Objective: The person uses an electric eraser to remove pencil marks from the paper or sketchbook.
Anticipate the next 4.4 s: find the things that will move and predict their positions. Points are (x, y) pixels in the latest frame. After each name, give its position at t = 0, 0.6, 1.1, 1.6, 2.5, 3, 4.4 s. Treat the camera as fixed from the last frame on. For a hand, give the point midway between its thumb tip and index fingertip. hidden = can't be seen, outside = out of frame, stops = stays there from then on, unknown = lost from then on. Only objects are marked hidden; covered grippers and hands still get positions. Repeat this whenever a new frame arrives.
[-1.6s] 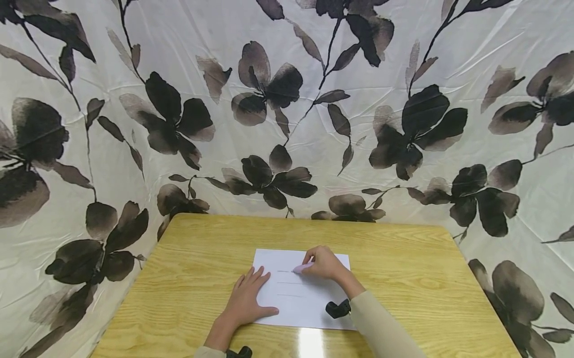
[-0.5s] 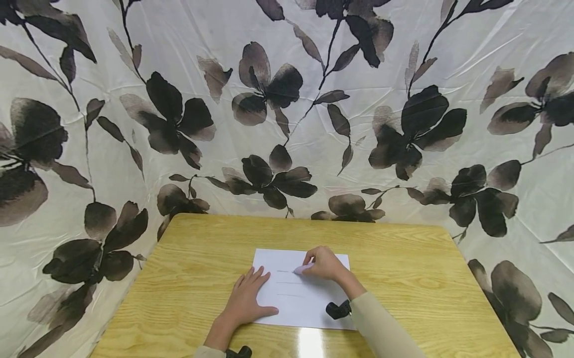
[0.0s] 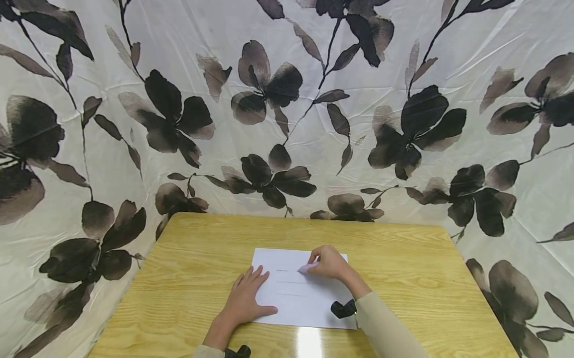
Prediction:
lilac electric eraser: (309, 266) (305, 268) (304, 268) (304, 268) (298, 267) stops
right hand: (298, 267) (296, 268) (295, 268) (294, 269) (289, 267) stops

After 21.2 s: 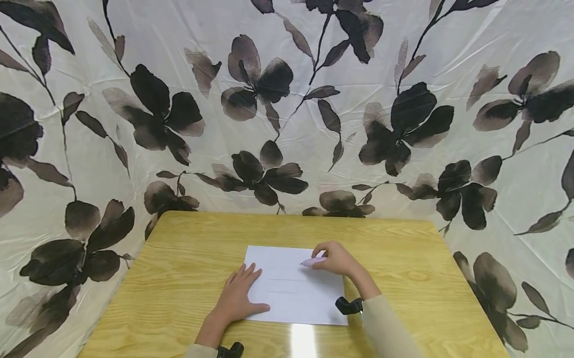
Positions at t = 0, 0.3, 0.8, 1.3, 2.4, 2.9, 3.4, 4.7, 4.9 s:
lilac electric eraser: (313, 262) (334, 268) (341, 281) (336, 283) (333, 282) (331, 280) (328, 279) (329, 279) (332, 282)
right hand: (303, 262) (322, 269) (328, 280) (322, 281) stops

